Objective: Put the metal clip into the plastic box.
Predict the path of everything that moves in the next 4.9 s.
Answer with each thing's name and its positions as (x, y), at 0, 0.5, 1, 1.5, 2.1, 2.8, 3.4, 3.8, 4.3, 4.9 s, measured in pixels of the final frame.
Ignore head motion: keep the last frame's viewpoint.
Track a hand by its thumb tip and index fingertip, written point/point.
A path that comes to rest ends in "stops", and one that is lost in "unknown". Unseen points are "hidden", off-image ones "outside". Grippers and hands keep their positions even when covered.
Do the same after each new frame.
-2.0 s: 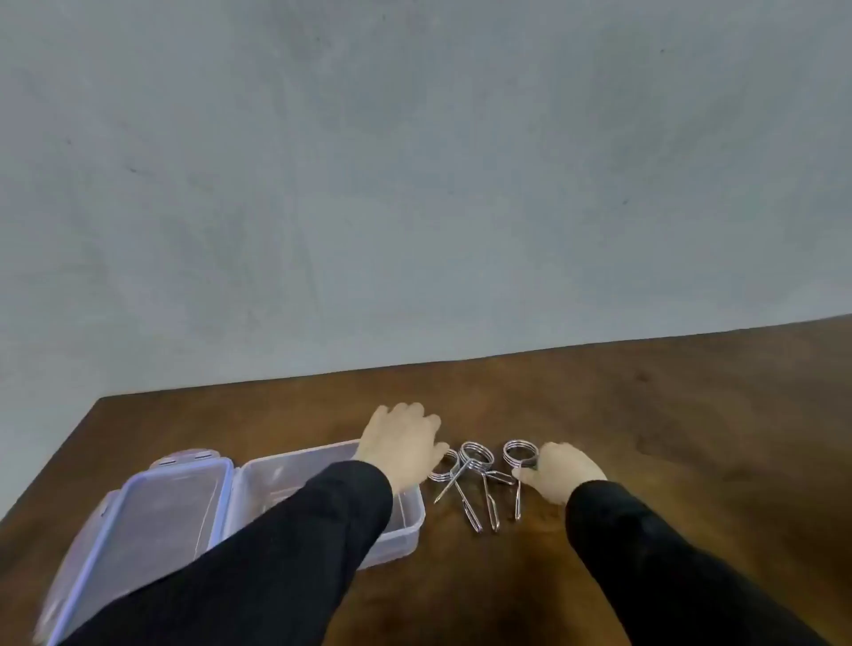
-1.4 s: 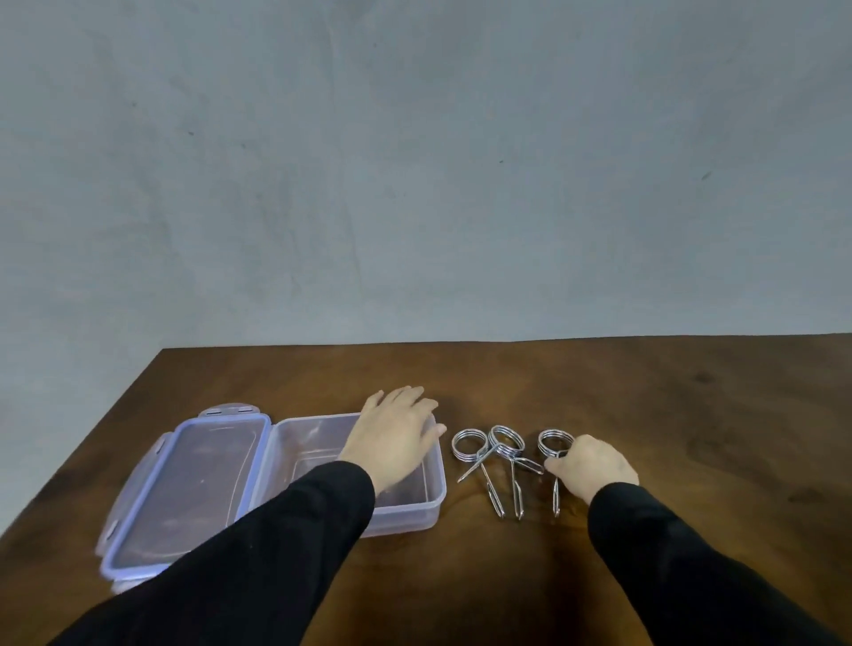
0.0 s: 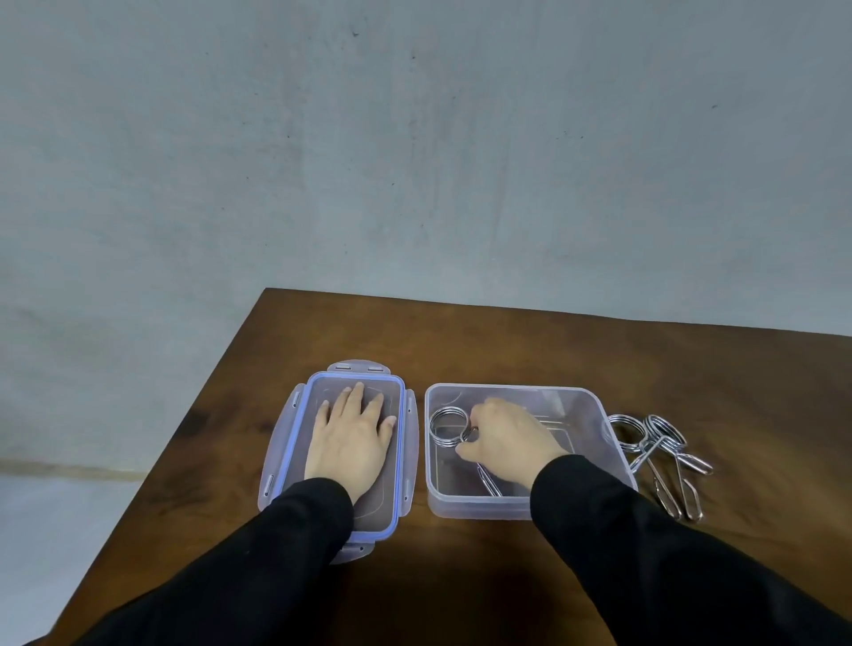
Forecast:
metal spring clip: (675, 453) (675, 453) (673, 450) (671, 447) (657, 442) (667, 422) (560, 347) (473, 426) (466, 431) (466, 431)
right hand: (460, 441)/(474, 434) (449, 444)/(469, 435) (625, 394)/(646, 395) (642, 428)/(673, 466) (644, 423)/(668, 449) (671, 413)/(669, 428) (560, 344)/(559, 329) (468, 425)/(470, 407) (455, 436)/(465, 411) (447, 441)/(467, 419)

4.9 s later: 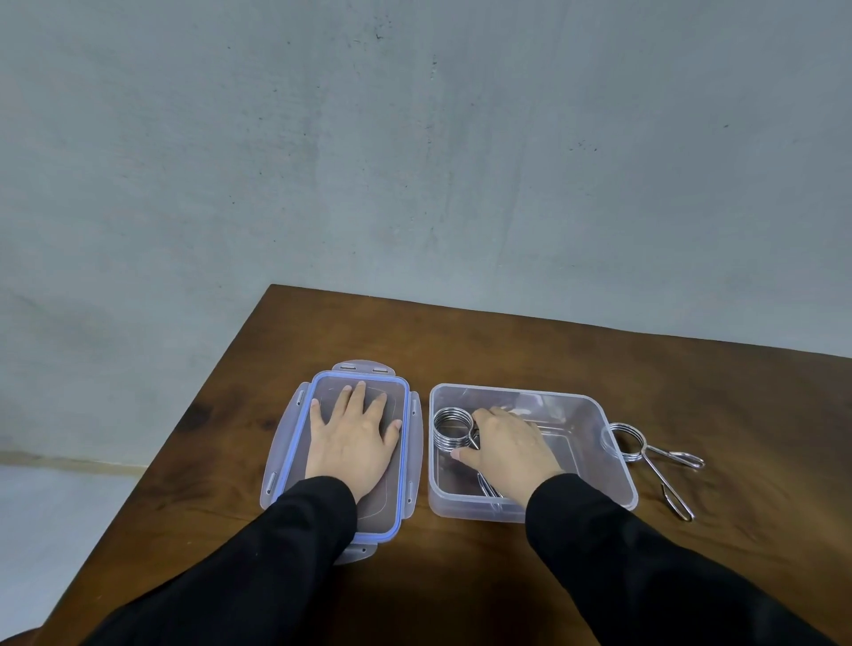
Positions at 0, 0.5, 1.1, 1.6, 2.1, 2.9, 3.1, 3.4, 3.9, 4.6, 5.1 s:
metal spring clip: (644, 454) (644, 454) (644, 454) (644, 454) (642, 452) (517, 412) (484, 428) (472, 426) (473, 427) (481, 429) (486, 430)
right hand: (452, 444)/(472, 423) (461, 412)/(477, 396) (552, 385)/(544, 389) (624, 416)/(642, 412) (619, 453)/(637, 454) (490, 432)/(495, 409) (462, 445)/(472, 408) (452, 443)/(464, 405) (451, 444)/(464, 404) (456, 446)/(470, 404) (458, 445)/(471, 399)

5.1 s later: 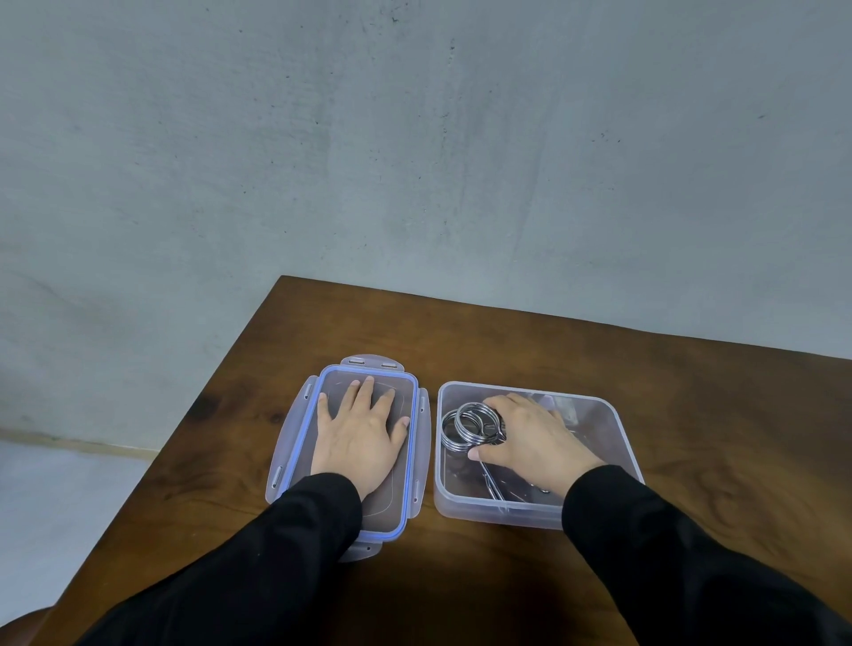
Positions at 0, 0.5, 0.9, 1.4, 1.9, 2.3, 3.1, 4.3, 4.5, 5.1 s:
metal spring clip: (497, 433) (506, 429) (503, 380) (363, 375) (368, 414) (370, 418) (369, 420) (367, 420) (370, 402) (482, 354)
left hand: (406, 411)/(391, 387) (419, 379)/(410, 353) (462, 348)/(480, 362) (325, 340)/(354, 358) (339, 376)/(363, 395) (343, 378)/(367, 398) (344, 379)/(369, 399) (344, 380)/(368, 400) (343, 362)/(368, 382) (435, 303)/(457, 331)
right hand: (466, 445)/(481, 398) (482, 443)/(487, 399) (466, 393)/(471, 351) (479, 462)/(494, 408) (464, 453)/(480, 420) (477, 444)/(484, 432) (463, 442)/(484, 423) (457, 440)/(483, 407) (491, 384)/(500, 370) (464, 406)/(492, 333)

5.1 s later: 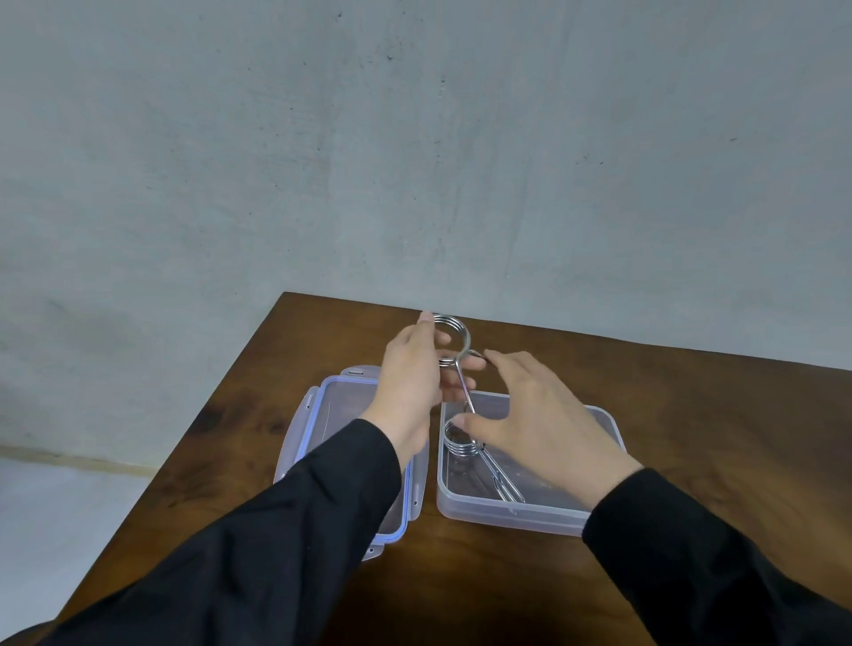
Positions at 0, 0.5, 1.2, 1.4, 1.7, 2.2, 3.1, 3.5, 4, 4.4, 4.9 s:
metal spring clip: (462, 357) (492, 419) (482, 434) stops
left hand: (427, 315)/(449, 341) (416, 381)/(423, 377) (435, 407)/(443, 401) (436, 406)/(443, 400) (436, 408)/(441, 401) (433, 407)/(441, 404) (442, 412)/(442, 408) stops
right hand: (454, 412)/(482, 343) (507, 453)/(512, 407) (490, 462)/(500, 421) (489, 462)/(499, 421) (483, 463)/(496, 413) (477, 459)/(492, 411) (463, 442)/(482, 435) (463, 446)/(474, 414) (472, 446)/(480, 409) (474, 445)/(476, 410) (468, 450)/(472, 416)

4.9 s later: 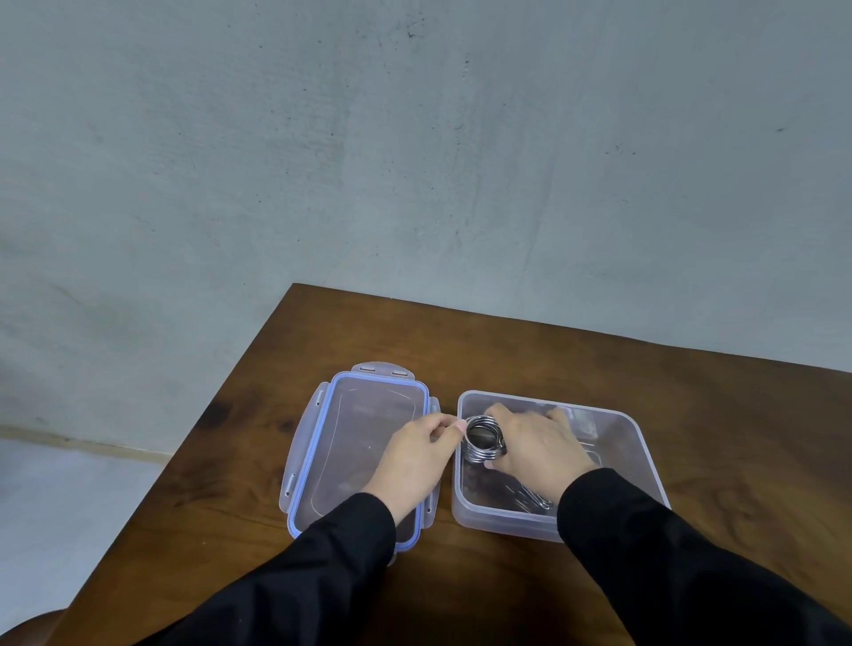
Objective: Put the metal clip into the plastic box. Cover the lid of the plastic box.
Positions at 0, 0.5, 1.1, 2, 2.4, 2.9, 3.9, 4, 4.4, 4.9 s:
metal spring clip: (502, 444) (504, 444) (521, 451) stops
clear plastic lid with blue rim: (362, 459) (362, 459) (362, 459) (333, 431) (471, 372) (576, 444) (546, 459) stops
left hand: (459, 415)/(457, 413) (458, 416)/(458, 414) (428, 495)/(416, 489) (340, 470)/(330, 465) (319, 283)/(340, 311) (472, 372)/(455, 416) (464, 398)/(450, 440) (464, 397)/(465, 442) (476, 412)/(458, 390) (480, 418)/(456, 383)
right hand: (484, 455)/(488, 419) (476, 463)/(490, 410) (565, 423)/(560, 446) (528, 488)/(523, 489) (582, 435)/(607, 380) (716, 427)/(723, 479) (665, 441)/(656, 466) (663, 440)/(660, 443) (649, 449)/(646, 430) (652, 466)/(643, 444)

